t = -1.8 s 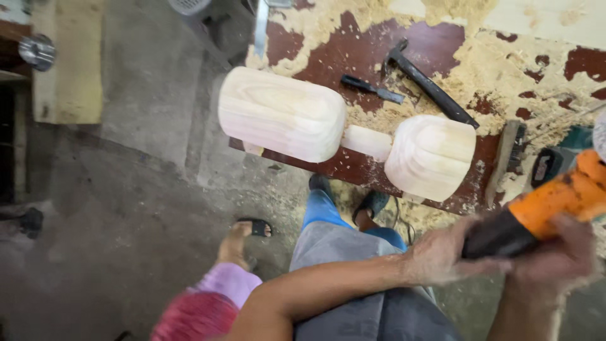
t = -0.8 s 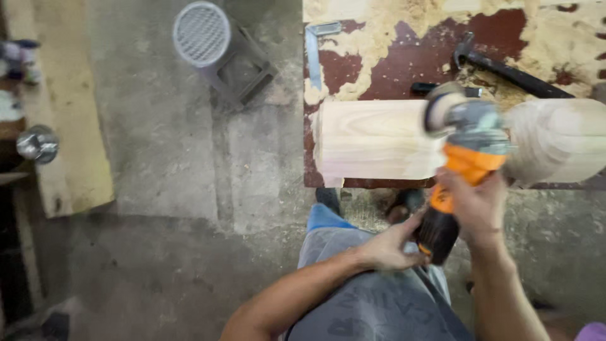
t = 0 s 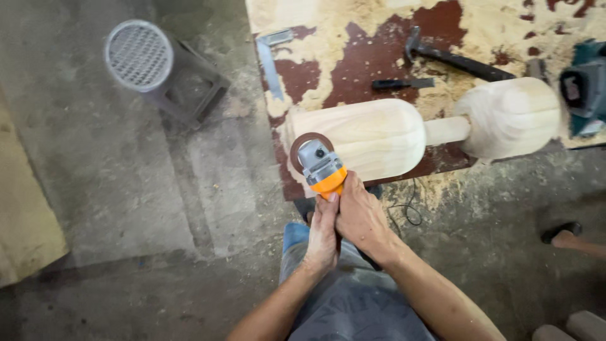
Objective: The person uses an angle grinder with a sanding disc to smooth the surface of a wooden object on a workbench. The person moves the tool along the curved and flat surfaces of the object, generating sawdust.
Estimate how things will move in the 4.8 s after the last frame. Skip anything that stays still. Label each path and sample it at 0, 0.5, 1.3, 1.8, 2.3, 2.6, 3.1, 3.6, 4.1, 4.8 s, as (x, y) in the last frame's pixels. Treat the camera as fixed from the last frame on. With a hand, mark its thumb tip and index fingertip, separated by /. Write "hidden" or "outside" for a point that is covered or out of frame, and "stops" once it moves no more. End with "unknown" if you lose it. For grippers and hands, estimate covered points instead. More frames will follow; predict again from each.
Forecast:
orange and black angle grinder: (330, 185) (421, 173) (335, 198) (430, 185) (325, 206) (393, 199) (349, 201) (415, 199) (332, 207) (424, 197)
left hand: (333, 198)/(339, 183) (422, 186)/(422, 173) (340, 213)/(342, 195) (431, 199)/(433, 199) (329, 222)/(332, 214) (396, 214)/(397, 223) (357, 218)/(353, 226) (419, 213)/(410, 224) (337, 225)/(338, 232) (422, 214)/(424, 201)
right hand: (323, 196)/(347, 179) (403, 183)/(429, 172) (330, 212)/(351, 185) (405, 191)/(437, 187) (317, 223)/(342, 193) (375, 215)/(403, 200) (338, 217)/(358, 196) (395, 206)/(429, 196) (330, 224)/(346, 200) (398, 202)/(432, 195)

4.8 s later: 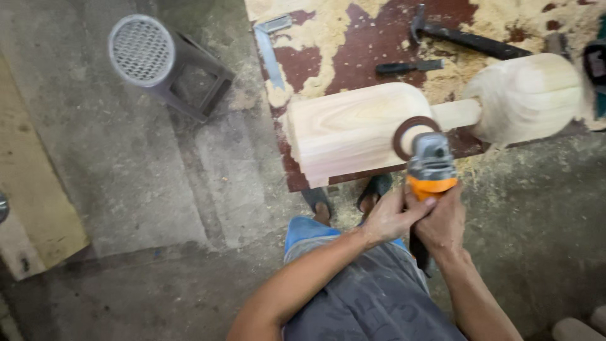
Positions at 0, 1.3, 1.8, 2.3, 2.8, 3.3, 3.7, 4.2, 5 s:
orange and black angle grinder: (432, 186) (334, 194) (451, 179) (337, 171) (445, 169) (372, 191) (451, 179) (334, 159) (410, 149)
left hand: (430, 203)/(432, 190) (342, 209)/(342, 221) (449, 197)/(433, 195) (340, 190)/(349, 201) (442, 186)/(432, 185) (378, 207)/(381, 210) (451, 194)/(437, 196) (340, 176)/(350, 183) (412, 169)/(409, 173)
right hand: (405, 192)/(441, 183) (326, 209)/(351, 180) (422, 188)/(454, 177) (339, 195)/(359, 173) (421, 179)/(454, 168) (361, 208)/(384, 190) (427, 186)/(463, 179) (330, 175)/(356, 161) (393, 163)/(417, 149)

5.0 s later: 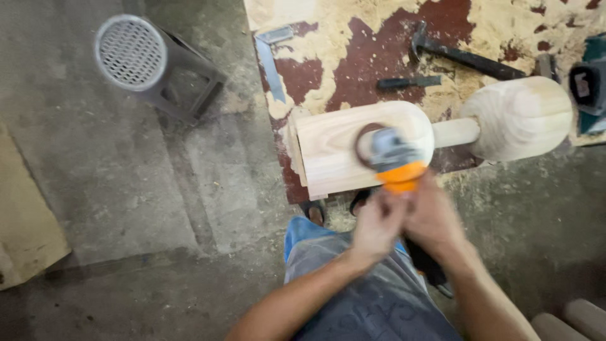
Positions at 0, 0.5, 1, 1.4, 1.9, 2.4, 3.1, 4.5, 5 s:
orange and black angle grinder: (401, 176) (353, 164) (429, 155) (314, 159) (436, 145) (317, 188) (428, 178) (322, 224) (427, 208)
left hand: (403, 197)/(399, 197) (357, 184)/(364, 191) (430, 174)/(423, 183) (319, 177)/(330, 183) (442, 159)/(428, 184) (321, 209)/(331, 201) (430, 206)/(422, 201) (327, 239)/(327, 232) (426, 224)/(406, 212)
right hand: (386, 192)/(407, 175) (350, 181)/(375, 167) (408, 170)/(426, 150) (311, 177)/(338, 163) (417, 161)/(431, 156) (316, 207)/(340, 191) (411, 191)/(431, 183) (317, 237)/(335, 210) (404, 210)/(431, 208)

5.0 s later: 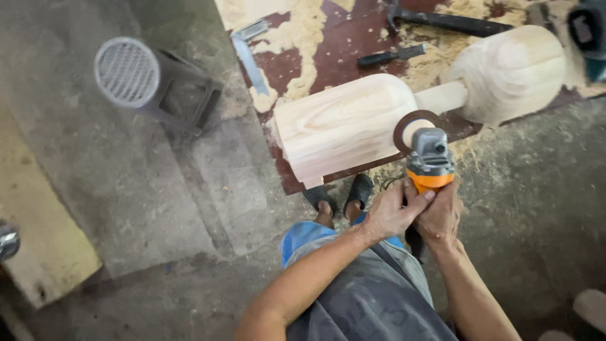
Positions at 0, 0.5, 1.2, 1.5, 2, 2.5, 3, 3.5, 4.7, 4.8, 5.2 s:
orange and black angle grinder: (431, 180) (304, 204) (392, 195) (298, 202) (431, 177) (307, 209) (418, 185) (310, 207) (324, 210) (357, 206) (399, 199)
left hand: (429, 196)/(411, 187) (312, 219)/(314, 215) (392, 210)/(384, 195) (304, 215)/(305, 209) (429, 195)/(415, 189) (314, 221)/(311, 208) (416, 200)/(405, 188) (317, 221)/(318, 210) (327, 225)/(329, 212) (358, 222)/(351, 202) (395, 213)/(380, 195)
right hand: (406, 184)/(436, 180) (310, 215)/(316, 188) (387, 195)/(390, 189) (301, 211)/(310, 189) (407, 180)/(434, 175) (303, 219)/(319, 193) (400, 186)/(418, 180) (313, 216)/(325, 190) (317, 223)/(336, 197) (344, 214)/(367, 199) (419, 195)/(395, 186)

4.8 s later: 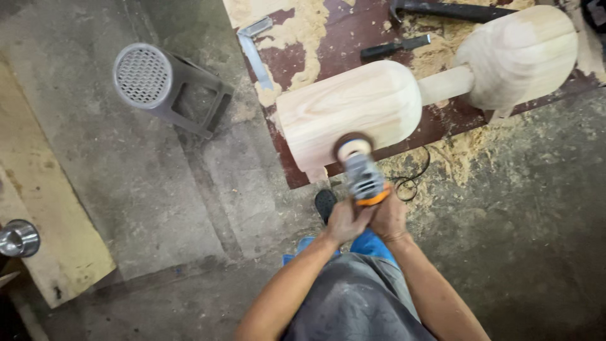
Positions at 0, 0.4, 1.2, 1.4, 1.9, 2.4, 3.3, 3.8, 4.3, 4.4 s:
orange and black angle grinder: (371, 194) (414, 183) (384, 187) (421, 180) (311, 204) (374, 195) (419, 181) (318, 192) (469, 163) (506, 164)
left hand: (373, 208)/(365, 191) (410, 196)/(395, 182) (387, 199)/(380, 181) (416, 194)/(400, 178) (321, 218)/(317, 214) (375, 210)/(366, 198) (418, 197)/(401, 184) (330, 205)/(328, 207) (478, 177)/(462, 166) (521, 176)/(506, 166)
right hand: (359, 203)/(382, 188) (434, 176)/(409, 171) (400, 177)/(381, 171) (432, 175)/(416, 169) (309, 212)/(322, 190) (373, 188)/(371, 186) (391, 182)/(419, 176) (323, 200)/(331, 176) (451, 166)/(475, 161) (486, 168)/(512, 165)

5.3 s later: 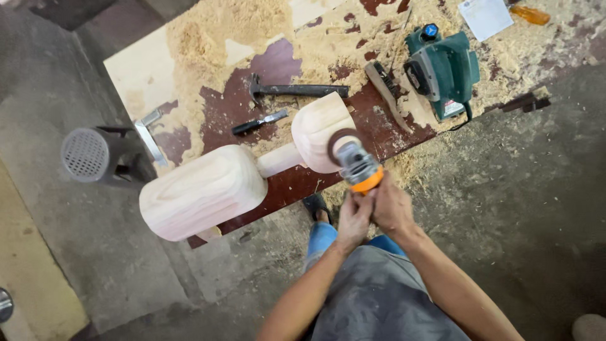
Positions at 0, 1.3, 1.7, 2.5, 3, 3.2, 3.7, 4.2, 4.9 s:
orange and black angle grinder: (366, 180) (373, 164) (340, 165) (326, 158) (380, 137) (337, 144) (374, 129) (328, 129) (351, 116)
left hand: (373, 194)/(374, 190) (376, 177)/(374, 186) (345, 177)/(349, 177) (332, 171)/(341, 171) (381, 146)/(382, 162) (342, 155)/(351, 165) (380, 138)/(386, 157) (331, 135)/(344, 140) (352, 122)/(362, 135)
right hand: (357, 194)/(380, 180) (362, 176)/(387, 169) (339, 175)/(355, 164) (323, 169)/(344, 159) (363, 144)/(394, 141) (331, 153)/(354, 148) (357, 138)/(388, 133) (321, 142)/(351, 130) (338, 132)/(367, 125)

